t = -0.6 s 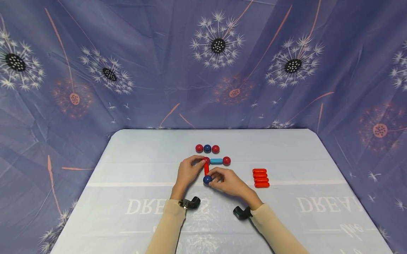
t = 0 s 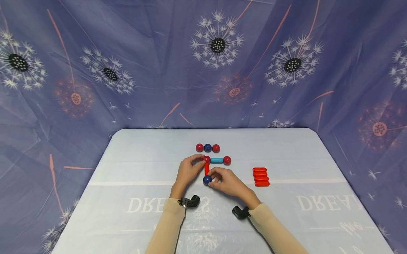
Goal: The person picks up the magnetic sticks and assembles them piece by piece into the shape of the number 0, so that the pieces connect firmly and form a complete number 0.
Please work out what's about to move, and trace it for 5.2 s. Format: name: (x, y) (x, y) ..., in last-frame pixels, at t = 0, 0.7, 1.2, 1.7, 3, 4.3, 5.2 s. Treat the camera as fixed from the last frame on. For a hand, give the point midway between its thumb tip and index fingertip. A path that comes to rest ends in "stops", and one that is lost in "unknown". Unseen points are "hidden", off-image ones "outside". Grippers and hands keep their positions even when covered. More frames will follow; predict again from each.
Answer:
red magnetic stick: (259, 169) (259, 169) (259, 169) (259, 169) (259, 169) (260, 168) (248, 166)
left hand: (204, 160) (205, 163) (208, 177) stops
right hand: (208, 182) (210, 181) (211, 179) (226, 177) (264, 169) (267, 169) (254, 168)

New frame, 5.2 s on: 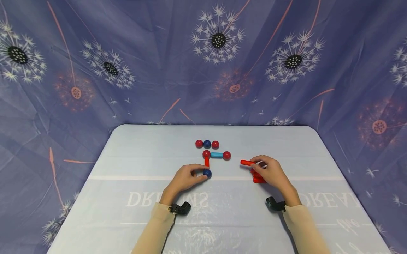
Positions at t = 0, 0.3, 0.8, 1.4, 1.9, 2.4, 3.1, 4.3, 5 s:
red magnetic stick: (247, 163) (235, 166) (223, 171) (218, 174) (218, 174) (218, 174) (217, 176) (212, 184) (209, 186)
right hand: (253, 165) (240, 169) (227, 173) (222, 176) (226, 176) (224, 177) (224, 180) (213, 188) (210, 190)

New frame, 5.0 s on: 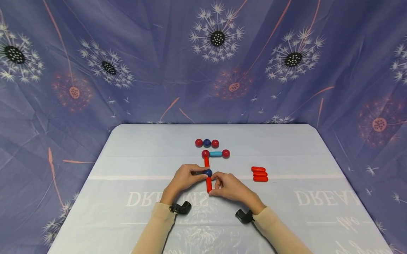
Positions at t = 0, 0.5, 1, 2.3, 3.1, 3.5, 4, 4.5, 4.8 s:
magnetic stick and ball assembly: (207, 162) (207, 162) (207, 162) (207, 161) (209, 161) (213, 161) (217, 158) stops
blue magnetic ball: (209, 173) (208, 173) (207, 173) (207, 172) (209, 172) (214, 171) (217, 168) stops
red magnetic stick: (209, 185) (208, 185) (207, 184) (207, 184) (208, 184) (214, 184) (217, 180) stops
red magnetic ball: (215, 144) (215, 144) (215, 144) (215, 144) (221, 143) (226, 144) (229, 150) (226, 169) (223, 180)
left hand: (208, 174) (208, 173) (207, 173) (208, 173) (210, 173) (215, 172) (217, 168) stops
right hand: (210, 189) (209, 190) (215, 161) (215, 143) (221, 143) (226, 143) (229, 151) (227, 171) (223, 182)

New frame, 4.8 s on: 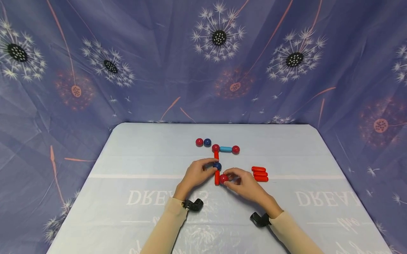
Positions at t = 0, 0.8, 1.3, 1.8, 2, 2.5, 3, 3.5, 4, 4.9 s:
red magnetic ball: (224, 179) (221, 189) stops
red magnetic stick: (259, 169) (259, 169) (259, 169) (259, 169) (259, 169) (259, 169) (259, 169) (258, 168) (258, 167) (252, 162)
left hand: (217, 167) (218, 167) (218, 167) (218, 167) (217, 166) (217, 173) (221, 187) stops
right hand: (224, 181) (221, 191) (220, 192) (220, 192) (220, 191) (222, 190) (241, 174) (260, 168) (262, 169) (256, 165)

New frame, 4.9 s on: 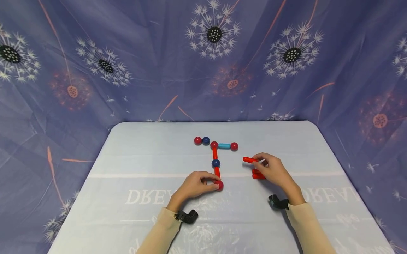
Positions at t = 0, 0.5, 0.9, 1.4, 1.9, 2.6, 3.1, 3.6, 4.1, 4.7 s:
red magnetic stick: (250, 160) (234, 176) (234, 181) (232, 184) stops
right hand: (254, 163) (239, 179) (237, 185) (236, 187) (234, 189) (232, 175) (229, 159) (225, 149) (212, 138) (207, 139)

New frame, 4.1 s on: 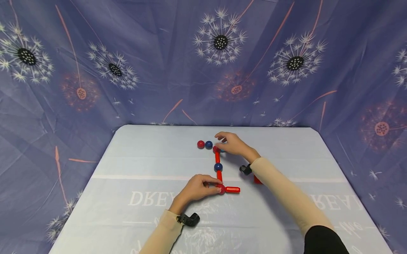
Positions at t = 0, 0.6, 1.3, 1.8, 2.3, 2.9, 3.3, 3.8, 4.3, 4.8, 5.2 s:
blue magnetic ball: (218, 167) (218, 167) (218, 167) (218, 167) (217, 166) (216, 165) (214, 162) stops
red magnetic stick: (219, 176) (219, 176) (219, 176) (219, 176) (219, 176) (217, 174) (215, 172) stops
red magnetic ball: (221, 189) (221, 190) (221, 189) (221, 189) (220, 188) (217, 186) (215, 184) stops
red magnetic stick: (233, 190) (233, 190) (233, 190) (233, 190) (231, 189) (229, 187) (227, 185) (227, 182) stops
blue magnetic ball: (209, 145) (209, 145) (209, 144) (209, 143) (220, 138) (232, 143) (235, 157) (239, 174) (239, 180) stops
left hand: (222, 190) (222, 190) (222, 190) (222, 190) (220, 189) (218, 187) (216, 184) stops
right hand: (216, 142) (210, 143) (209, 144) (208, 143) (220, 138) (232, 143) (235, 159) (241, 176) (240, 183) (238, 182) (245, 177)

